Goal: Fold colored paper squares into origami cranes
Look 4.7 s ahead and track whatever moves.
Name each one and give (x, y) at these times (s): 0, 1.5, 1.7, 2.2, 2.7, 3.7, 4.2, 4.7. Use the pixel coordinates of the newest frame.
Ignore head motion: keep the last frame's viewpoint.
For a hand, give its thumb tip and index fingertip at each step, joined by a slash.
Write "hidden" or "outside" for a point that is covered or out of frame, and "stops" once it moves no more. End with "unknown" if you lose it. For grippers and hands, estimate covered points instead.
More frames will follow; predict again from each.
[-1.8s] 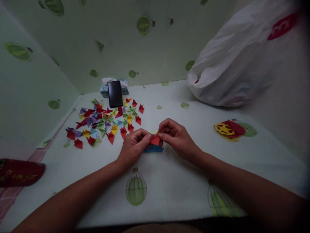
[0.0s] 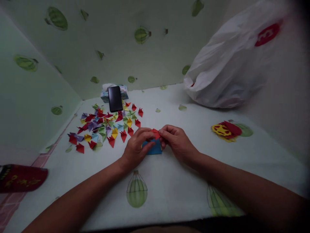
red origami paper: (156, 134) (151, 137) stops
left hand: (154, 142)/(156, 138) (151, 137)/(147, 139) (149, 136)/(146, 138) (153, 138)/(150, 137) (156, 141)/(152, 140) (152, 137)/(149, 138) (150, 135)/(145, 131) (149, 136)/(145, 130)
right hand: (157, 130)/(161, 137) (154, 140)/(157, 143) (153, 140)/(156, 144) (154, 138)/(158, 142) (154, 140)/(158, 144) stops

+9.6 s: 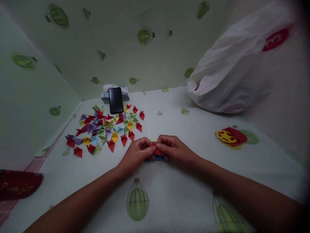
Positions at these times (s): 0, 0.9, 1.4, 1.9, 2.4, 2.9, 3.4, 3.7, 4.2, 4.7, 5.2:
red origami paper: (156, 149) (157, 146) (158, 148) (158, 149) (157, 145) (157, 147) (155, 148) (155, 146) (154, 144) (152, 140) (155, 144)
left hand: (158, 145)/(153, 148) (157, 144)/(153, 147) (157, 143)/(153, 148) (158, 145)/(153, 149) (157, 143)/(153, 147) (159, 144)/(153, 148) (155, 142)/(153, 146) (154, 140)/(152, 146) (153, 139)/(152, 144) (152, 141)/(152, 139) (148, 145)/(156, 145)
right hand: (155, 144)/(161, 149) (154, 142)/(160, 148) (156, 143)/(161, 148) (155, 145)/(160, 149) (156, 142)/(160, 145) (157, 143)/(160, 147) (155, 145)/(158, 149) (155, 143)/(159, 147) (155, 144)/(158, 145) (160, 144)/(157, 143) (156, 141)/(161, 150)

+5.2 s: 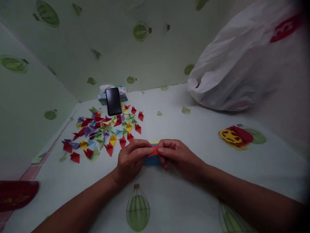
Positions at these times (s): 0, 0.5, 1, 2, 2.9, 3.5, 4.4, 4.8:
left hand: (148, 151)/(156, 152) (153, 147)/(150, 146) (155, 148)/(154, 145) (153, 147)/(149, 148) (156, 150)/(154, 146) (155, 148)/(151, 143) (153, 146)/(152, 149) (153, 145)/(152, 152)
right hand: (156, 148)/(162, 156) (156, 146)/(159, 144) (156, 147)/(159, 150) (157, 151)/(157, 149) (160, 149)/(158, 152) (158, 149)/(160, 152) (157, 148)/(160, 152) (154, 151)/(161, 155)

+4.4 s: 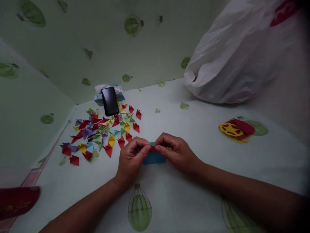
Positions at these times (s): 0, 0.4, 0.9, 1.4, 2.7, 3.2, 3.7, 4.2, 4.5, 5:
red origami paper: (153, 149) (153, 152) (151, 149) (156, 155) (154, 150) (135, 137) (135, 134) (152, 146) (152, 150) (155, 153)
blue-topped stack of paper squares: (154, 155) (154, 155) (154, 155) (154, 155) (154, 155) (150, 153) (151, 146) (153, 144) stops
left hand: (151, 145)/(151, 148) (151, 143)/(150, 150) (156, 150)/(152, 153) (159, 155)/(155, 159) (157, 152)/(153, 155) (137, 135)/(137, 140) (139, 135)/(137, 141) (151, 146)/(150, 151) (153, 150)/(152, 155) (152, 155)/(150, 160)
right hand: (155, 146)/(158, 151) (152, 150)/(159, 153) (151, 147)/(157, 151) (152, 148)/(159, 154) (153, 148)/(161, 154) (150, 169)/(142, 141) (151, 158)/(145, 137) (155, 146)/(153, 139) (155, 147)/(156, 153) (158, 150)/(160, 157)

